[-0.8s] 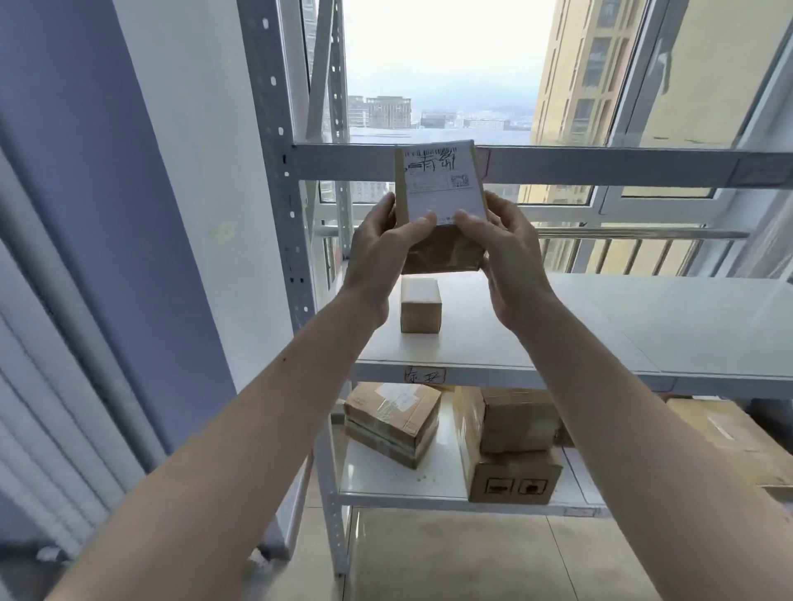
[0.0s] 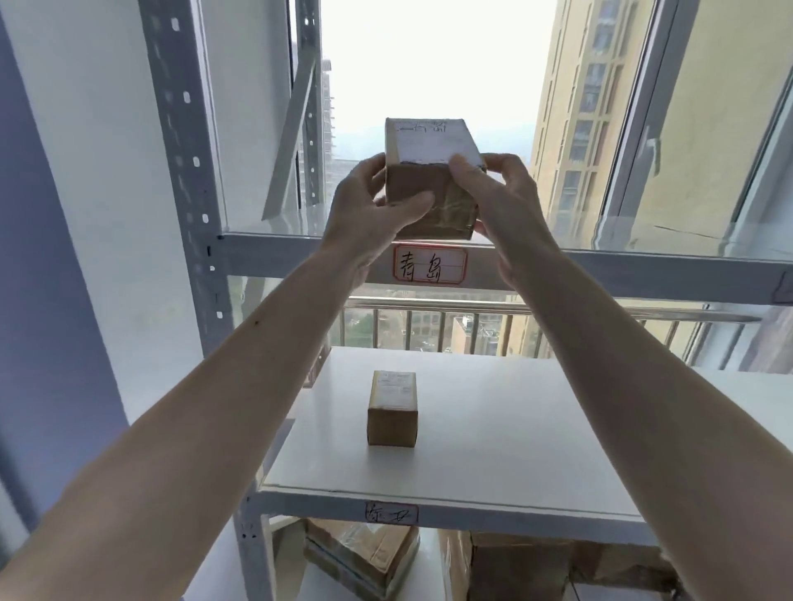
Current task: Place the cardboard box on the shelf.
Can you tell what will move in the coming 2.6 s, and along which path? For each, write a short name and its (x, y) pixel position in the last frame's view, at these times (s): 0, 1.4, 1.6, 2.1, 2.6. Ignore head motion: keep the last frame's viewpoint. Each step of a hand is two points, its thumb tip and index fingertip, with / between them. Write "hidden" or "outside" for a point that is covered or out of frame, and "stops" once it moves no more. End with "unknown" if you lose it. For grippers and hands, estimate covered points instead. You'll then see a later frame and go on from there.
taped brown cardboard box with white label: (430, 178) (426, 198) stops
left hand: (428, 205)/(395, 164) (429, 220)/(405, 205) (412, 222)/(401, 203) (411, 219)/(400, 203) (410, 214)/(396, 197)
right hand: (452, 158)/(467, 163) (430, 198)/(468, 178) (437, 207)/(465, 171) (437, 206)/(456, 171) (435, 205)/(453, 178)

